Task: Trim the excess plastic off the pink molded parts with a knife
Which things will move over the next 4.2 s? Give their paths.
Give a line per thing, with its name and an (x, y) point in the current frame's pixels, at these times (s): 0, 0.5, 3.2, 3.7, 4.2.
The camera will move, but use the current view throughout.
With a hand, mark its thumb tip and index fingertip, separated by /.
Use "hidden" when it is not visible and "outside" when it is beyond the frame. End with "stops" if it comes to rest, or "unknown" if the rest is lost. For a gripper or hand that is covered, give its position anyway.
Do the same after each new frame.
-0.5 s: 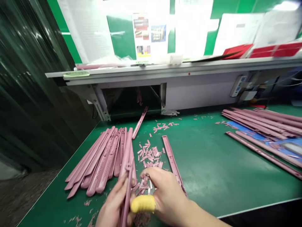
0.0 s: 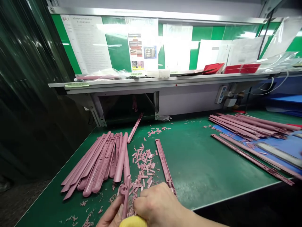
right hand: (125, 224)/(140, 215) outside (126, 199)/(136, 196) (128, 208)/(135, 195) (144, 147)/(148, 152)

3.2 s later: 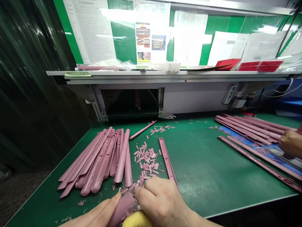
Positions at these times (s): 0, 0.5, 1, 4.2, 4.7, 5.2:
long pink molded part: hidden hidden (125, 177) (165, 168) stops
right hand: (131, 211)/(141, 204) (133, 221)/(139, 202) (150, 147)/(153, 152) (127, 181)/(139, 172) (129, 193)/(139, 191) unknown

